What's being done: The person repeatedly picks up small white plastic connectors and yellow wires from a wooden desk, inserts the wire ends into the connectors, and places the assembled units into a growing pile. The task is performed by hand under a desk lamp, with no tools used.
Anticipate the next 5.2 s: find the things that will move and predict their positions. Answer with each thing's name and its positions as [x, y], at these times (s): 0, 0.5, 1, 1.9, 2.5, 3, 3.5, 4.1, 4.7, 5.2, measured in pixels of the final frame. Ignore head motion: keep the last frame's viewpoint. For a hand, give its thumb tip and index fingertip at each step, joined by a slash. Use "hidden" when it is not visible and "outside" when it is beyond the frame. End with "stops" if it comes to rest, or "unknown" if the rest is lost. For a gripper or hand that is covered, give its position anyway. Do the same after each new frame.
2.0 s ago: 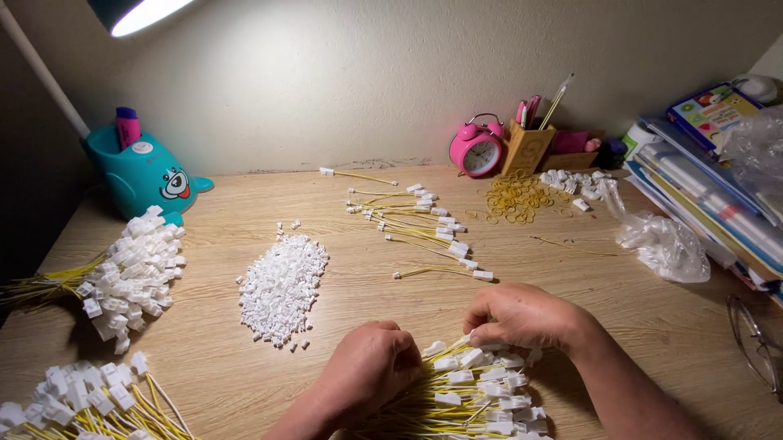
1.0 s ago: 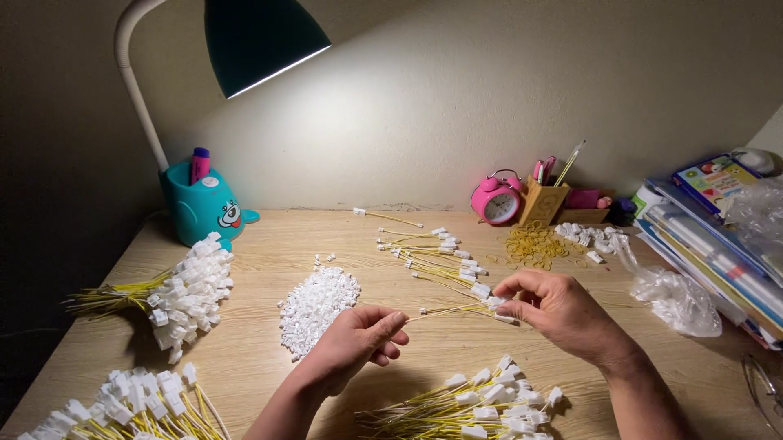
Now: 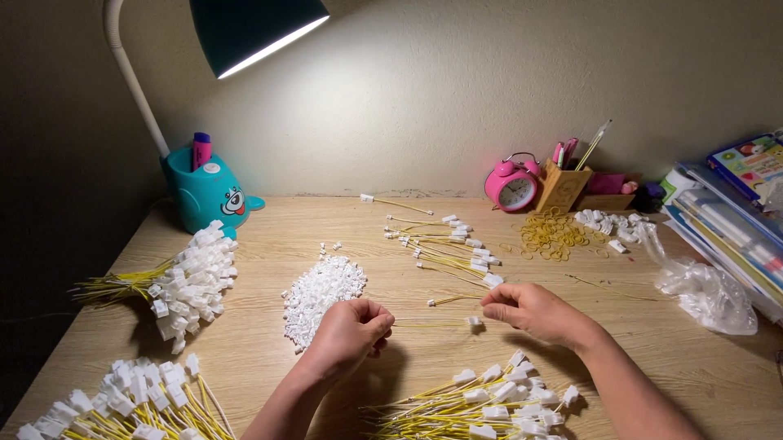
yellow wire pair with white plug: [438, 323] [413, 324] [430, 326] [426, 324] [431, 328] stops
small white connector: hidden hidden [340, 338] [398, 320] [404, 321] [408, 325] stops
left hand: [391, 319]/[388, 329] [396, 318]/[393, 329] [341, 334]/[342, 328] [401, 320]/[400, 316] [400, 321]/[398, 310] [406, 326]/[402, 311] [404, 325]/[402, 310] [404, 325]/[402, 312] [408, 327]/[404, 312] [408, 326]/[408, 308]
right hand: [483, 312]/[482, 314] [403, 328]/[404, 340] [429, 327]/[422, 333] [421, 324]/[422, 336] [424, 327]/[429, 339] [428, 326]/[436, 341] stops

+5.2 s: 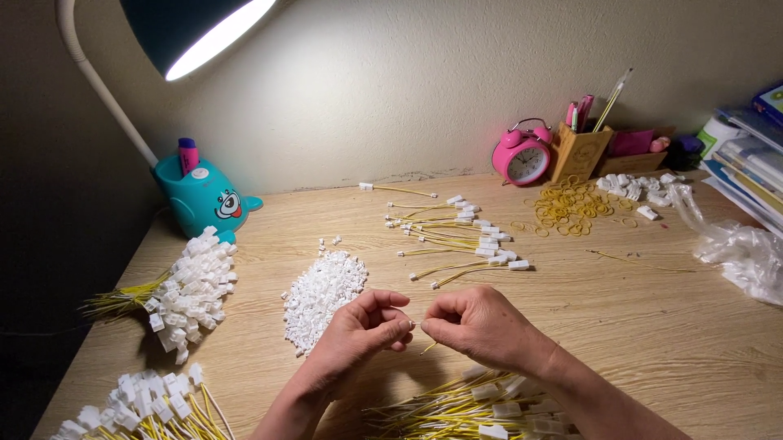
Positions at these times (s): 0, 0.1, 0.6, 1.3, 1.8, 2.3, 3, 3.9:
yellow wire pair with white plug: [431, 328] [431, 326] [429, 321] [435, 313] [426, 314] [436, 306] stops
small white connector: [410, 323] [410, 321] [411, 317] [412, 313] [406, 307] stops
left hand: [407, 324]/[407, 304] [407, 321]/[407, 302] [406, 320]/[404, 299] [407, 314]/[404, 295] stops
right hand: [424, 324]/[435, 341] [426, 320]/[431, 336] [425, 316]/[429, 325] [420, 314]/[422, 324] [421, 310]/[417, 320] [422, 310]/[430, 314] stops

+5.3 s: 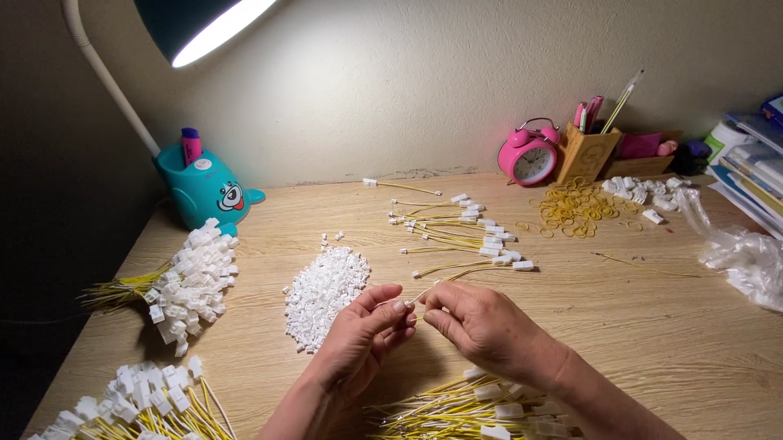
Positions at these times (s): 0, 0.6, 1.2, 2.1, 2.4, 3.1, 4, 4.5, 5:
yellow wire pair with white plug: hidden hidden hidden hidden hidden [455, 388] [460, 303] [454, 306] [434, 316]
left hand: [404, 306]/[398, 292] [407, 311]/[402, 291] [409, 315]/[404, 292] [411, 314]/[405, 293] [412, 311]/[402, 297] [426, 331]/[426, 315] [409, 310]/[410, 313] [400, 308]/[400, 315] [414, 315]/[418, 322]
right hand: [426, 316]/[424, 316] [434, 310]/[443, 316] [436, 311]/[443, 317] [429, 311]/[439, 316] [432, 309]/[439, 314] [478, 377]/[480, 375] [509, 306]/[518, 305] [500, 310]/[502, 304] [432, 318]/[426, 315]

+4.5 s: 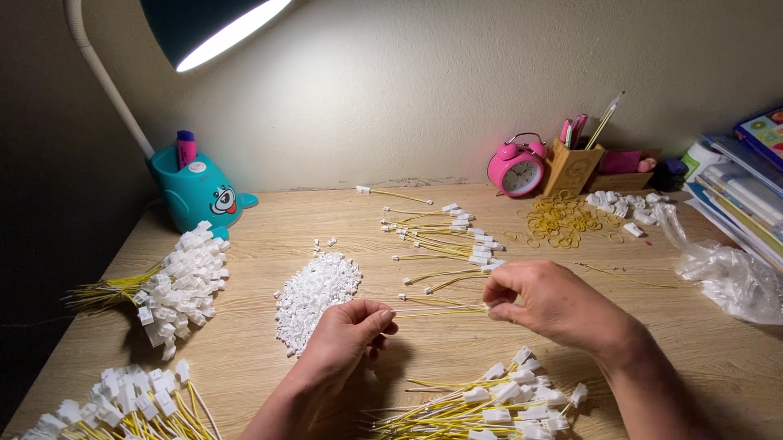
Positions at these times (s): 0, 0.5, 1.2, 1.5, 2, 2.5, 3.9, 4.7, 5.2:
yellow wire pair with white plug: [445, 312] [426, 321] [433, 317] [432, 319] [428, 328] [430, 316] [430, 322] stops
small white connector: hidden hidden hidden hidden hidden [395, 309] [406, 319] [409, 321] [412, 324]
left hand: [392, 314]/[391, 321] [406, 321]/[410, 328] [345, 311]/[344, 309] [351, 321]/[344, 320] [343, 316]/[344, 321] [395, 313]/[393, 317] [402, 321]/[403, 305] [405, 322]/[404, 302] [409, 327]/[409, 305]
right hand: [490, 316]/[492, 310] [423, 323]/[417, 321] [420, 310]/[427, 324] [420, 313]/[428, 327] [416, 326]/[417, 328] [425, 313]/[425, 319] [425, 316]/[427, 326] [427, 317]/[435, 328] [426, 325]/[432, 334]

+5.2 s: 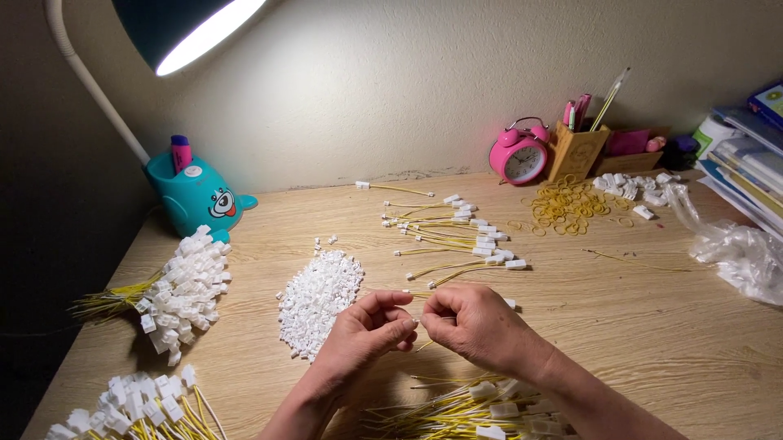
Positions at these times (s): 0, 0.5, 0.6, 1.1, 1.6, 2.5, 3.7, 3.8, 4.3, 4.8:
yellow wire pair with white plug: [436, 321] [426, 309] stops
small white connector: [415, 320] [405, 311] [402, 307] [407, 312] stops
left hand: [412, 323]/[412, 301] [400, 310]/[399, 293] [395, 307]/[392, 290] [402, 314]/[401, 291] stops
right hand: [428, 321]/[435, 330] [422, 313]/[425, 318] [421, 311]/[423, 313] [419, 310]/[431, 322] [420, 312]/[434, 323] [419, 315]/[435, 325] [418, 313]/[429, 316] [416, 313]/[429, 318] stops

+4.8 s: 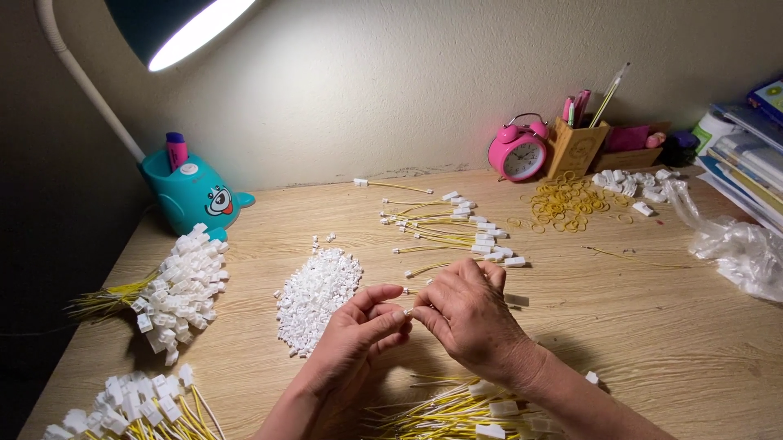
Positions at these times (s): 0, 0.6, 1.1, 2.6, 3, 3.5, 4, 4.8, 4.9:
yellow wire pair with white plug: [415, 292] [415, 292] [415, 292] [441, 270] [441, 241] stops
yellow wire pair with white plug: [428, 309] [447, 295] [463, 308] [450, 276] [454, 249] stops
small white connector: [406, 313] [422, 295] [428, 296] [417, 280] hidden hidden hidden hidden hidden
yellow wire pair with white plug: hidden hidden [468, 378] [436, 324] [414, 320] [412, 333] [415, 333] [429, 312] [428, 311]
yellow wire with two white connectors: hidden hidden [472, 267] [460, 250] [465, 241] stops
left hand: [402, 315]/[399, 293] [401, 314]/[402, 298] [437, 385]/[447, 382] [405, 332]/[408, 339] [399, 329]/[405, 335] [390, 332]/[395, 337] [402, 338]/[405, 340] [334, 366]/[331, 350] [336, 362]/[336, 353]
right hand: [409, 311]/[423, 316] [432, 306]/[431, 298] [504, 369]/[492, 368] [460, 277]/[455, 282] [412, 317]/[415, 327] [432, 342]/[437, 350] [409, 332]/[418, 343] [426, 312]/[433, 323] [426, 310]/[433, 323]

